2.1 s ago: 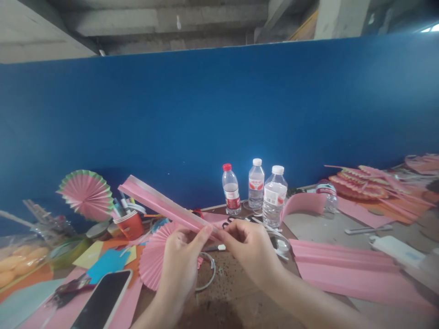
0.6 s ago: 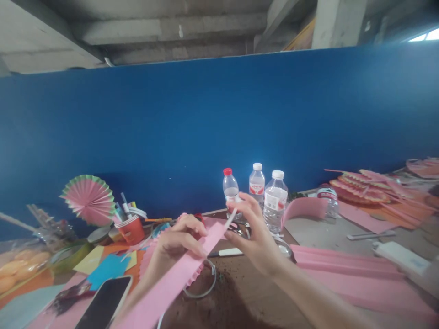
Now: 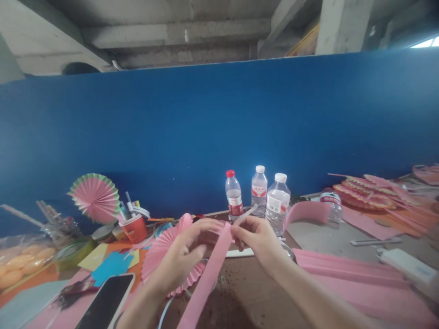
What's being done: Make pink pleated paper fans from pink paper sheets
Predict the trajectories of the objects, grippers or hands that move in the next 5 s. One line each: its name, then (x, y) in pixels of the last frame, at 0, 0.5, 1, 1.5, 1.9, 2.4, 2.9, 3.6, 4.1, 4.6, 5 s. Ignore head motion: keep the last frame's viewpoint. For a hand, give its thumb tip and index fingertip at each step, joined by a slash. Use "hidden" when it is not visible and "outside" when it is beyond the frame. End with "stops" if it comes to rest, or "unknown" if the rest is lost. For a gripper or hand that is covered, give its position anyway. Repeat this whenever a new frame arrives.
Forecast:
folded pink paper strip: (209, 276) (217, 242) (214, 253) (215, 256) (177, 313) (172, 266) (173, 263) (173, 267) (200, 219) (221, 261) (229, 303)
short white tape piece: (246, 215) (232, 242) (238, 248) hidden hidden hidden hidden hidden (234, 277) stops
long white tape backing strip: hidden hidden hidden hidden hidden hidden hidden hidden (203, 216) (220, 272) (230, 307)
left hand: (212, 246)/(223, 235) (221, 244)/(223, 250) (220, 254)/(224, 263) (220, 260)/(219, 269) (224, 256)/(216, 264) (188, 221)/(193, 221) (189, 224)/(191, 226) (191, 225)/(189, 227) (196, 244)/(201, 250) (202, 276)/(213, 278) (214, 301)/(219, 295)
right hand: (230, 228)/(233, 235) (237, 237)/(225, 225) (263, 223)/(239, 226) (227, 257)/(225, 262) (229, 254)/(229, 262) (229, 261)/(228, 267) (233, 272)/(234, 276) (233, 267)/(233, 271) (227, 240)/(226, 249) (235, 257)/(227, 259) (240, 298)/(238, 301)

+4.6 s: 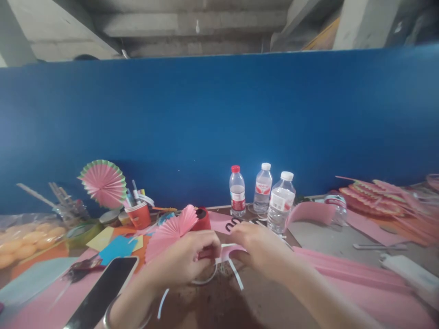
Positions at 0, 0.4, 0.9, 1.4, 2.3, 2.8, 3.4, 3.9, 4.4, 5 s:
folded pink paper strip: (223, 251) (227, 291) (224, 300) (225, 300) (227, 260) (203, 239) (206, 238) stops
long white tape backing strip: (221, 262) (229, 297) (222, 308) (222, 308) (231, 261) (207, 239) (209, 238) stops
left hand: (204, 263)/(215, 267) (213, 288)/(218, 283) (216, 290)/(221, 300) (218, 291)/(222, 304) (234, 296)/(230, 305) (221, 270)/(220, 274) (223, 273)/(222, 276) (223, 275)/(223, 278) stops
right hand: (237, 249)/(229, 250) (239, 288)/(236, 291) (233, 293)/(233, 297) unknown

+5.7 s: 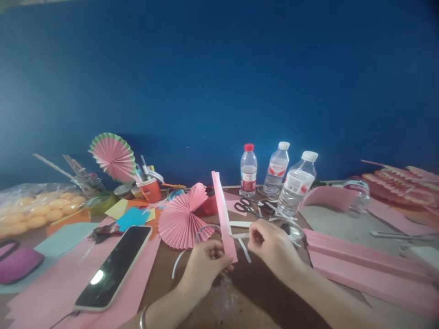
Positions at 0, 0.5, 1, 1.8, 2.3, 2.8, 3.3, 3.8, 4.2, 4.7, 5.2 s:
folded pink paper strip: (224, 219) (236, 227) (225, 254) (230, 272) (228, 274) (229, 266) (230, 267) (231, 268) (235, 267) (228, 267) (229, 268)
long white tape backing strip: (228, 227) (304, 190) (317, 201) (343, 224) stops
left hand: (235, 256)/(231, 259) (208, 253)/(206, 260) (187, 252)/(185, 259) (212, 267)/(217, 273) (220, 270)/(224, 281) (214, 263)/(224, 270) (212, 271)/(218, 270) (186, 281)/(207, 271) (185, 284)/(205, 278) (212, 264)/(213, 265) (215, 262)/(216, 275)
right hand: (259, 237)/(255, 241) (355, 177)/(356, 180) (336, 190)/(323, 199) (244, 262)/(242, 270) (242, 264)/(239, 272) (249, 260)/(239, 268) (246, 267)/(239, 269) (270, 263)/(254, 266) (275, 265)/(265, 268) (247, 261)/(242, 271) (250, 262)/(244, 267)

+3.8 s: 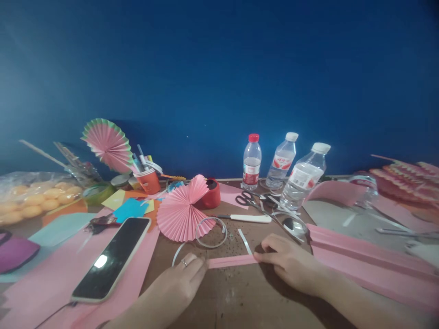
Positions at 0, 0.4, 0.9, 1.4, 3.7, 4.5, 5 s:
folded pink paper strip: (230, 261) (235, 261) (228, 261) (228, 261) hidden (222, 237) (224, 233)
left hand: (184, 274)/(206, 264) (184, 277)/(204, 271) (212, 258)/(212, 259) (215, 256)/(215, 268) (212, 253)/(212, 259) unknown
right hand: (271, 257)/(254, 260) (276, 259)/(266, 263) (248, 255)/(242, 265) (250, 257)/(244, 261) (229, 259)/(222, 255) (246, 236)/(236, 211) (257, 236)/(255, 246)

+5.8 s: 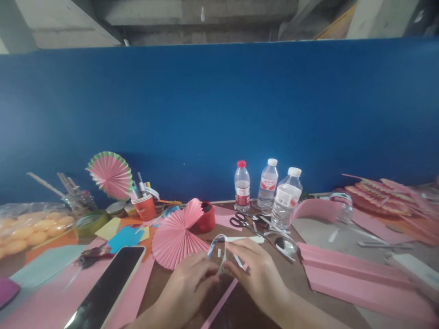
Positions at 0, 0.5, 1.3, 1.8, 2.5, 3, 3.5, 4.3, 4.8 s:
thin tape roll: (217, 253) (219, 260) (219, 271) (220, 268) (217, 266) (195, 237) (172, 250) stops
short white tape piece: hidden hidden hidden hidden hidden hidden (218, 249) (219, 260) (229, 244)
left hand: (216, 275)/(220, 279) (216, 277)/(217, 289) (223, 273)/(218, 292) (224, 273)/(218, 296) (218, 280)/(220, 293) (203, 252)/(205, 262) (215, 254)/(222, 255) (207, 277)/(208, 283) (216, 272)/(220, 275)
right hand: (229, 261)/(224, 246) (231, 266)/(231, 269) (231, 277)/(237, 271) (229, 271)/(234, 232) (231, 275)/(218, 263) (246, 244)/(243, 223) (251, 271)/(226, 230) (242, 254)/(242, 242) (230, 271)/(233, 283)

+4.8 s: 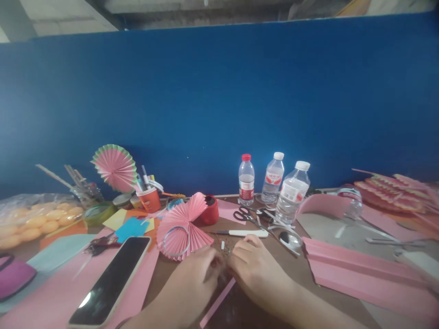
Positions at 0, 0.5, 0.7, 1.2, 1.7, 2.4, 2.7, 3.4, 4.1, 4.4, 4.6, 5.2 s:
folded pink paper strip: (227, 289) (235, 285) (224, 251) (223, 230) (207, 226) (210, 230) (214, 227) (218, 234) stops
short white tape piece: (232, 237) (240, 222) (244, 219) (235, 243) (230, 251) (225, 254) (226, 254) stops
left hand: (219, 263)/(223, 266) (214, 299)/(220, 304) (219, 268)/(217, 273) (224, 258)/(222, 251) (210, 247)/(213, 252) (227, 258)/(232, 259) (229, 265)/(236, 264) (221, 271)/(233, 263) (221, 271)/(233, 261) (223, 269)/(234, 261) (225, 267)/(234, 261) (225, 266)/(233, 259)
right hand: (233, 262)/(236, 274) (251, 233)/(243, 226) (250, 230)/(247, 225) (236, 251)/(237, 242) (231, 262)/(236, 237) (227, 279)/(230, 249) (226, 274)/(231, 248) (224, 280)/(231, 251) (223, 279)/(231, 253) (225, 278)/(230, 253) (226, 276)/(230, 252) (229, 274)/(231, 254)

